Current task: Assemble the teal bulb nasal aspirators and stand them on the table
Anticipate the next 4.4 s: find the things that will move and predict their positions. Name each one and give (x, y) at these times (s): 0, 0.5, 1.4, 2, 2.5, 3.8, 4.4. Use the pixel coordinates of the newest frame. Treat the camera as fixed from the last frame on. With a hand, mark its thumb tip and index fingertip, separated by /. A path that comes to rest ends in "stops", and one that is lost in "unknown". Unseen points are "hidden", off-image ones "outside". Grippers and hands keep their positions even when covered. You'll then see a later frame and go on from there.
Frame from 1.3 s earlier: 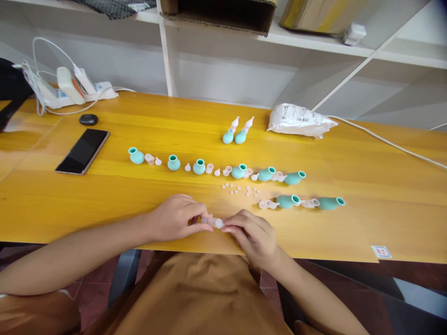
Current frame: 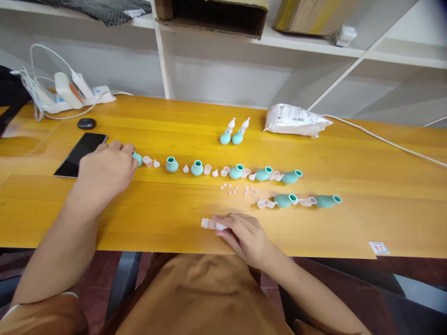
clear aspirator chamber with white tip: (212, 224) (212, 223) (219, 218) (217, 216) (216, 219) (216, 222) (218, 223)
teal bulb: (138, 159) (134, 148) (194, 208) (195, 212) (197, 214) (198, 220) (200, 222)
left hand: (131, 157)/(128, 159) (135, 149)/(126, 146) (204, 215)/(201, 208) (206, 221)/(208, 213) (206, 223)/(209, 216) (206, 226)/(206, 220) (208, 229)/(207, 220)
right hand: (218, 230)/(213, 221) (217, 231)/(213, 222) (224, 224)/(219, 215) (224, 222)/(219, 215) (228, 223)/(217, 218) (226, 227)/(217, 220) (224, 229)/(217, 218)

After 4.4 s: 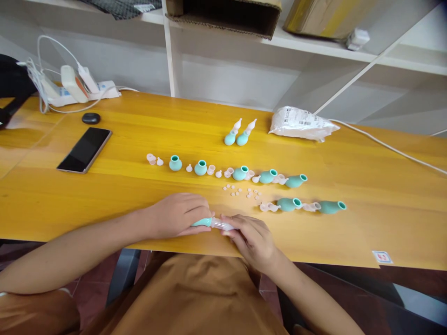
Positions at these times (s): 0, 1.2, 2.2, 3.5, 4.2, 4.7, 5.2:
clear aspirator chamber with white tip: (221, 224) (219, 222) (220, 222) (230, 223) (274, 132) (263, 131) (262, 129)
teal bulb: (203, 222) (196, 213) (198, 216) (206, 220) (263, 141) (253, 140) (253, 140)
left hand: (210, 229)/(210, 221) (212, 221)/(204, 220) (211, 225)/(207, 220) (215, 242)/(219, 216) (207, 231)/(219, 214) (207, 229)/(219, 216) (194, 197)/(208, 204)
right hand: (226, 230)/(220, 219) (230, 225)/(221, 214) (226, 226)/(220, 215) (236, 226)/(226, 216) (278, 124)/(274, 129) (263, 130)/(260, 125) (319, 141)/(322, 125)

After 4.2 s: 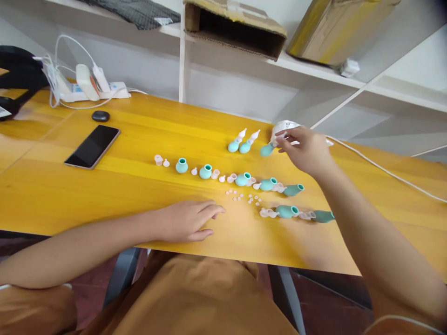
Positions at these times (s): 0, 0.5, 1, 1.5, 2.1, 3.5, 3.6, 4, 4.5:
clear aspirator chamber with white tip: (277, 142) (265, 140) stops
teal bulb: (267, 150) (256, 149) stops
white nozzle tip: (166, 163) (166, 163) (166, 163) hidden hidden (181, 156) (191, 162) (212, 202) (209, 215)
left hand: (210, 232)/(222, 217) (210, 230)/(221, 219) (201, 198)/(214, 206) (165, 164)/(170, 149) (167, 162)/(169, 160) (179, 157)/(177, 158) (188, 163)/(185, 164) (209, 200)/(206, 202) (206, 216)/(206, 216)
right hand: (280, 136)/(276, 140) (265, 140)/(262, 135) (318, 154)/(320, 140) (304, 199)/(292, 197) (265, 201)/(256, 199) (252, 200)/(243, 198) (247, 199)/(240, 196) (240, 200)/(234, 201) (239, 204)/(237, 206)

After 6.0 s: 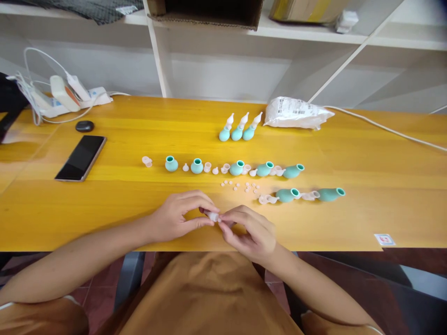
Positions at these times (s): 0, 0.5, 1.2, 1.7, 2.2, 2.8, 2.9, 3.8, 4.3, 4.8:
white nozzle tip: (214, 217) (213, 214) (213, 216) (213, 211) (210, 207) (210, 211) (212, 213) (216, 220) (214, 219) (215, 215)
translucent pink chamber: (147, 162) (147, 162) (147, 162) (147, 162) (147, 162) (147, 162) (147, 162) hidden hidden (172, 168)
left hand: (215, 223)/(219, 215) (214, 221)/(214, 212) (214, 219)/(217, 218) (213, 214)/(213, 208) (211, 210)/(211, 204) (211, 209)/(209, 207) (213, 213)/(209, 209) (152, 161)/(150, 147) (152, 163)/(154, 162) (178, 171)/(179, 166)
right hand: (222, 222)/(218, 220) (220, 221)/(216, 216) (219, 222)/(215, 215) (228, 224)/(252, 195) (225, 222)/(222, 198) (216, 222)/(217, 198) (213, 224)/(215, 203) (218, 219)/(213, 215) (218, 219)/(210, 214) (219, 218)/(210, 210)

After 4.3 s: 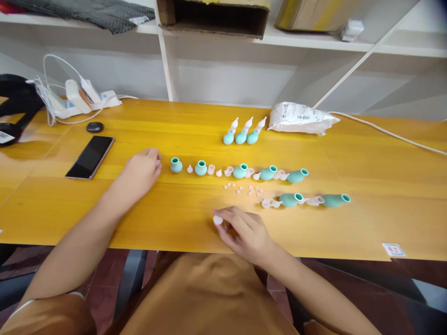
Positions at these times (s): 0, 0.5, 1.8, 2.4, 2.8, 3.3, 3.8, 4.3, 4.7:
white nozzle tip: (218, 220) (219, 216) (206, 215) stops
translucent pink chamber: hidden (177, 169) (202, 200) stops
left hand: (158, 163)/(159, 163) (184, 172)/(184, 167) (204, 205)/(206, 203) (204, 205)/(206, 204) (210, 207)/(211, 199) (212, 210)/(212, 201) (213, 212)/(211, 200) (212, 211)/(210, 198) (212, 210)/(210, 196)
right hand: (221, 221)/(214, 215) (222, 219)/(213, 211) (236, 198)/(224, 191) (234, 197)/(224, 192) (231, 205)/(220, 198) (222, 220)/(210, 209) (221, 225)/(209, 207) (222, 224)/(208, 211) (225, 224)/(210, 213)

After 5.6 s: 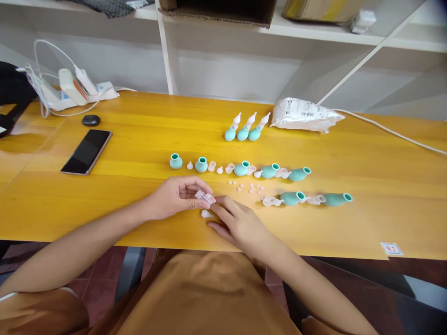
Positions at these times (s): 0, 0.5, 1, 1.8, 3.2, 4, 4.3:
white nozzle tip: (205, 214) (212, 210) (218, 207) (216, 208) (218, 211) (222, 216) (221, 217)
translucent pink chamber: (205, 197) (204, 196) (204, 197) (205, 202) (206, 205) (207, 211) (208, 211)
left hand: (210, 207)/(209, 196) (209, 206)/(209, 196) (210, 209)/(211, 194) (212, 212)/(211, 198) (213, 215)/(210, 203) stops
right hand: (211, 220)/(206, 208) (217, 213)/(215, 211) (227, 210)/(224, 210) (226, 212)/(226, 220) (227, 214)/(224, 212) (231, 222)/(225, 218) (224, 224)/(219, 214)

